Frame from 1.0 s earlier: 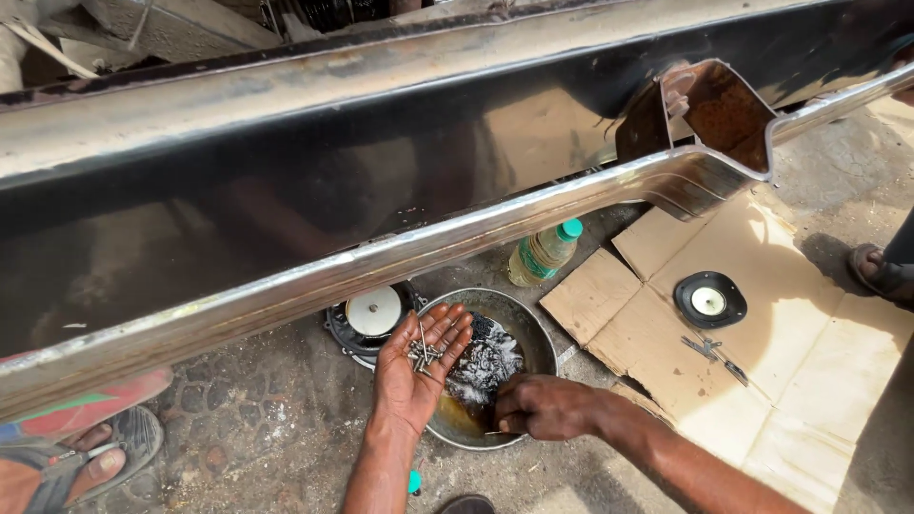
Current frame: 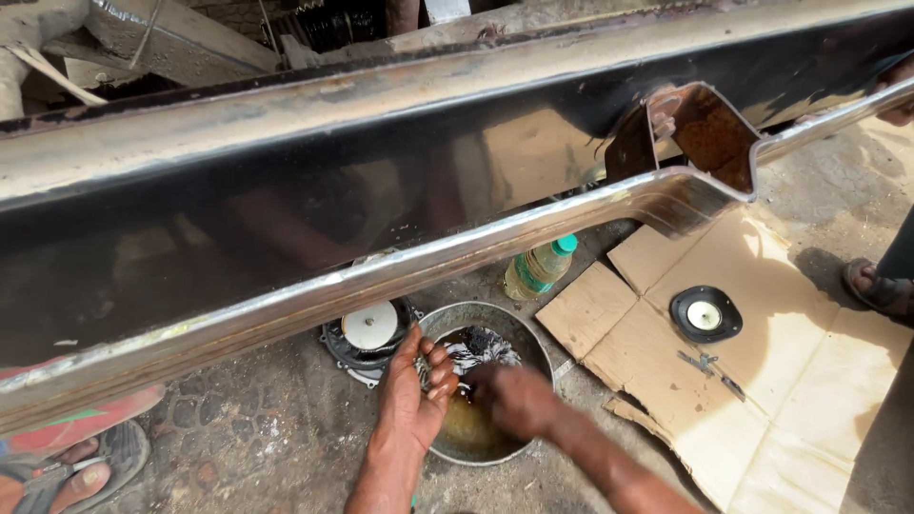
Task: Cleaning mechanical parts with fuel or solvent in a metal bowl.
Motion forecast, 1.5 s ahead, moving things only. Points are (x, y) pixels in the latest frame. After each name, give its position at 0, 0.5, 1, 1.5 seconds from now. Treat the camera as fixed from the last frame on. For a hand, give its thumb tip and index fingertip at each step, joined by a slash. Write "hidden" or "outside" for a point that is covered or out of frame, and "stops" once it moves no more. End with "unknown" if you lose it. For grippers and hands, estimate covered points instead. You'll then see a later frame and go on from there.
bunch of small metal screws: (423, 371) (419, 369) (432, 372) (448, 363)
left hand: (414, 329)/(428, 349) (404, 330)/(422, 348) (418, 335)/(441, 341) (436, 329)/(457, 332)
right hand: (491, 390)/(471, 376) (476, 426)/(471, 385) (490, 407)/(469, 372) (499, 336)/(482, 340)

